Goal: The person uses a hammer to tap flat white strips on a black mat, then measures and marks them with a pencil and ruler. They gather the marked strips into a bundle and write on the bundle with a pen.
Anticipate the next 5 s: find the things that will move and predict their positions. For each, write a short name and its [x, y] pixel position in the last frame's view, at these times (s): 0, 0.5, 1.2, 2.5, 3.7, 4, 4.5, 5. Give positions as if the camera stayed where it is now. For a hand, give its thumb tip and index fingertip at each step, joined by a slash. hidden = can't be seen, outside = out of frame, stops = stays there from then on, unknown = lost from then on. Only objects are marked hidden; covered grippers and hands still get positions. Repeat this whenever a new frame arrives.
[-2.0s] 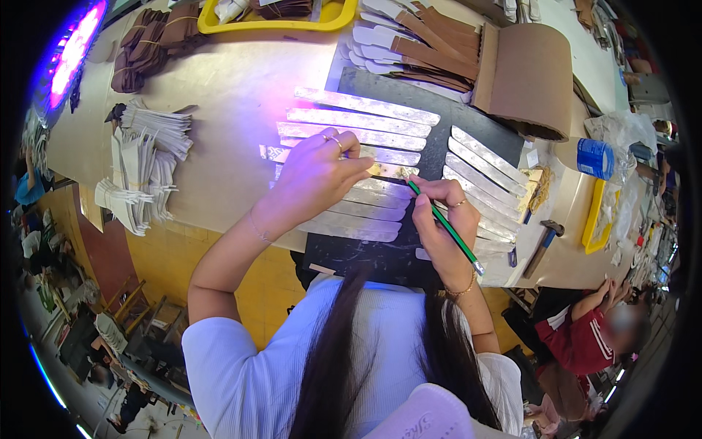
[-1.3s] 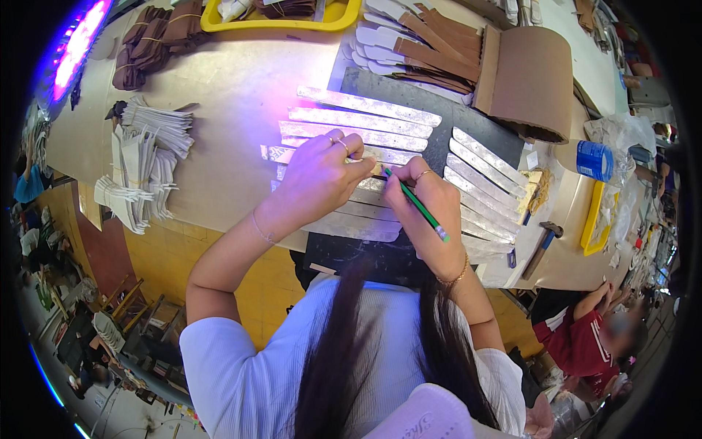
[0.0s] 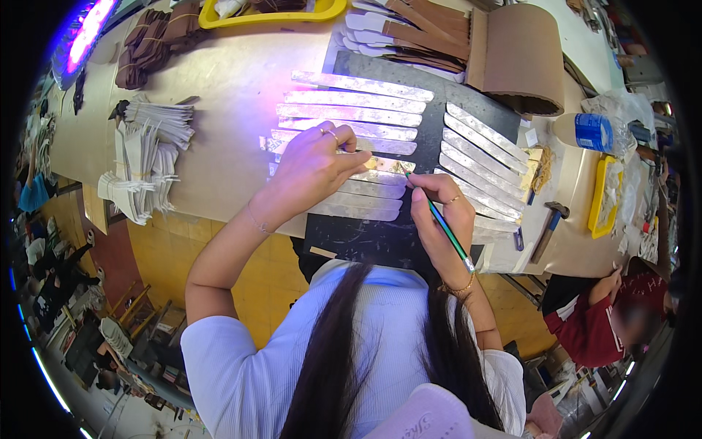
green pencil: [439, 218] [424, 209] [415, 193] [422, 216] [459, 216] [450, 232] [448, 239] [447, 242]
yellow template ruler: [338, 155] [338, 154] [339, 153] [336, 167] [331, 169] [322, 191] [328, 181] [331, 182]
left hand: [361, 174]/[364, 160] [361, 170]/[369, 159] [360, 171]/[368, 160] [356, 181]/[364, 169] [354, 184]/[358, 168] [342, 207]/[349, 190] [350, 196]/[354, 183] [352, 197]/[358, 183]
right hand: [414, 191]/[413, 180] [397, 185]/[399, 174] [388, 174]/[394, 173] [391, 193]/[397, 187] [429, 182]/[425, 179] [422, 204]/[422, 198] [418, 212]/[420, 206] [417, 214]/[419, 207]

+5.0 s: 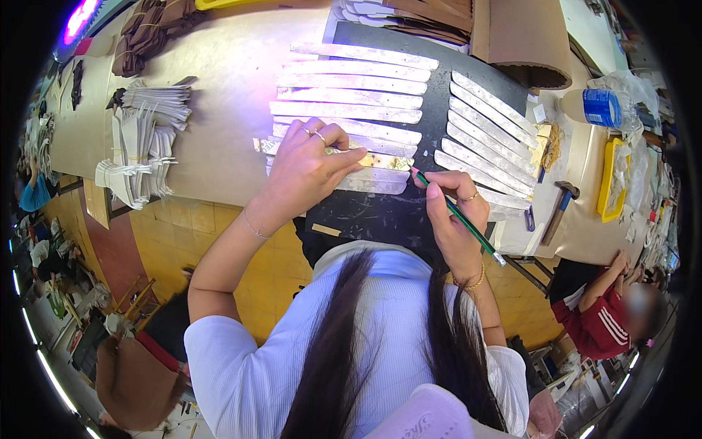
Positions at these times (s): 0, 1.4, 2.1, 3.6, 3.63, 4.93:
green pencil: [458, 215] [415, 185] [458, 188] [419, 200] [419, 198] [448, 208]
yellow template ruler: [333, 155] [333, 154] [328, 162] [332, 170] [332, 169] [332, 181]
left hand: [356, 170]/[362, 155] [357, 168]/[362, 155] [354, 175]/[362, 159] [352, 181]/[364, 169] [352, 181]/[364, 169] [351, 193]/[360, 179]
right hand: [425, 186]/[427, 178] [381, 165]/[390, 167] [421, 159]/[419, 161] [384, 181]/[391, 183] [383, 180]/[390, 182] [413, 184]/[410, 188]

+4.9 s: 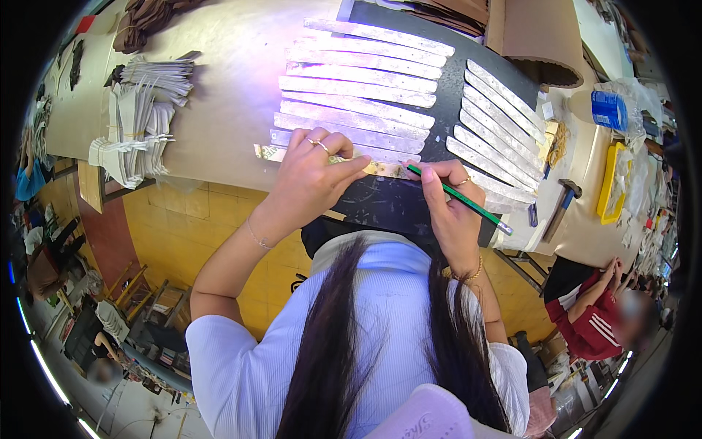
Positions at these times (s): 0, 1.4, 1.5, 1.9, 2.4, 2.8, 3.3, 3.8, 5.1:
green pencil: [457, 196] [501, 215] [475, 228] [521, 250] [507, 229] [503, 218] [511, 221] [512, 237] [483, 243]
yellow template ruler: [338, 162] [353, 168] [421, 176] [546, 199] [477, 213] [477, 206] [480, 206] stops
left hand: [358, 177]/[368, 162] [376, 185]/[381, 159] [409, 202]/[418, 166] [515, 230]/[528, 177] [440, 218]/[453, 202] [436, 204]/[444, 191] [435, 203]/[442, 190] [435, 201]/[444, 190] [440, 202]/[448, 193]
right hand: [423, 170]/[419, 174] [484, 181]/[481, 145] [452, 191]/[462, 155] [494, 209]/[522, 178] [487, 227]/[498, 206] [482, 217]/[496, 205] [491, 214]/[504, 203] [499, 217]/[508, 205] [466, 217]/[472, 213]

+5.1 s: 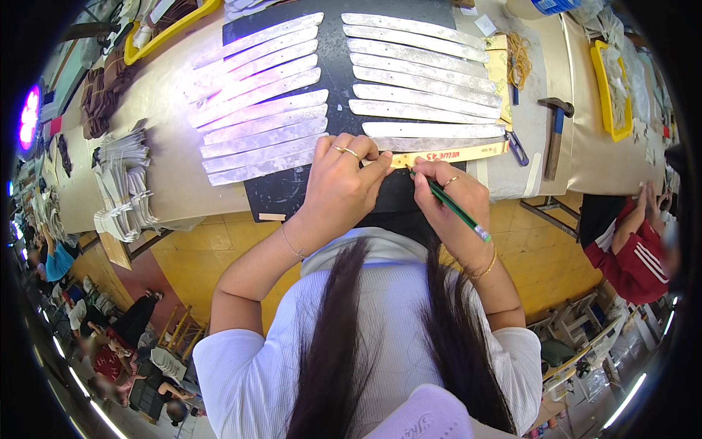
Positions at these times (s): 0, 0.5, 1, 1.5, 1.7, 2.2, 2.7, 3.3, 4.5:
green pencil: [448, 202] [480, 203] [472, 203] [451, 193] [445, 190] [462, 188] [476, 194] [470, 194] [449, 175]
yellow template ruler: [437, 157] [434, 144] [436, 144] [436, 143] [436, 142] [436, 143] [438, 130] stops
left hand: [385, 170]/[388, 158] [381, 157]/[385, 141] [383, 155]/[385, 141] [382, 153]/[387, 140] [382, 153]/[387, 141] [384, 152]/[386, 140] [387, 138]/[389, 123] stops
right hand: [418, 178]/[421, 171] [442, 167]/[440, 158] [435, 169]/[432, 161] [416, 164]/[420, 155] [414, 163]/[419, 156] [423, 159]/[427, 153] [437, 158]/[438, 150] [428, 160]/[431, 153] [416, 143]/[422, 139]

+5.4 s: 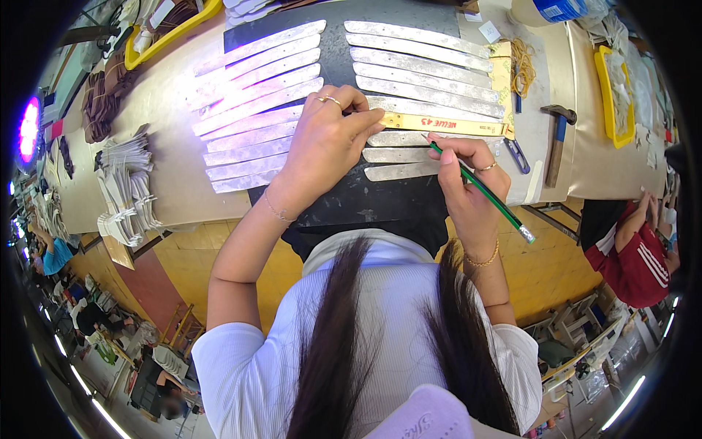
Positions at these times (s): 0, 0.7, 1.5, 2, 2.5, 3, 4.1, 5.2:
green pencil: [479, 187] [451, 167] [491, 163] [487, 169] [476, 156] [454, 145] [485, 147] [455, 124]
yellow template ruler: [437, 124] [437, 124] [439, 119] [437, 110] [437, 111] [437, 111] [433, 95] [435, 97]
left hand: [377, 128]/[380, 114] [376, 128]/[381, 115] [380, 124]/[383, 110] [382, 113]/[384, 100] [382, 114]/[385, 101] [382, 114]/[385, 102] [380, 97]/[383, 83] [382, 95]/[382, 88]
right hand: [439, 149]/[440, 142] [415, 136]/[415, 127] [442, 127]/[438, 126] [444, 131]/[439, 132] [430, 121]/[429, 120] [413, 119]/[418, 117] [442, 113]/[441, 112] [413, 98]/[416, 99]

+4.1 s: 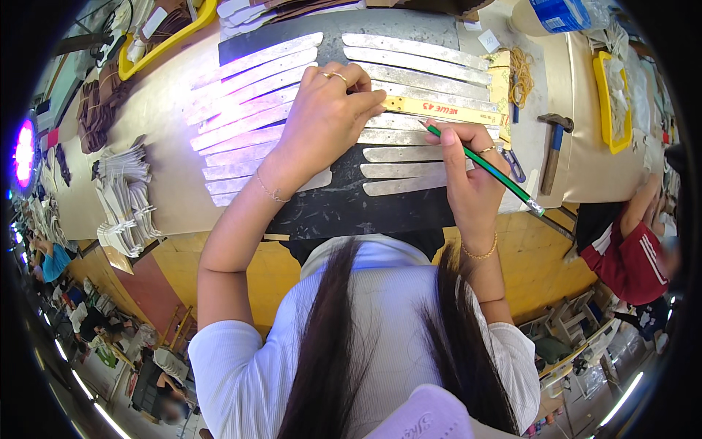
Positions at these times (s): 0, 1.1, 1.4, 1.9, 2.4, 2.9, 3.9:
green pencil: [482, 164] [453, 139] [453, 137] [502, 147] [490, 147] [459, 116] [463, 117]
right hand: [440, 130]/[439, 128] [411, 113]/[414, 113] [413, 114]/[416, 115] [460, 110]/[454, 111] [447, 113]/[444, 116] [415, 96]/[417, 99] [416, 95]/[421, 99]

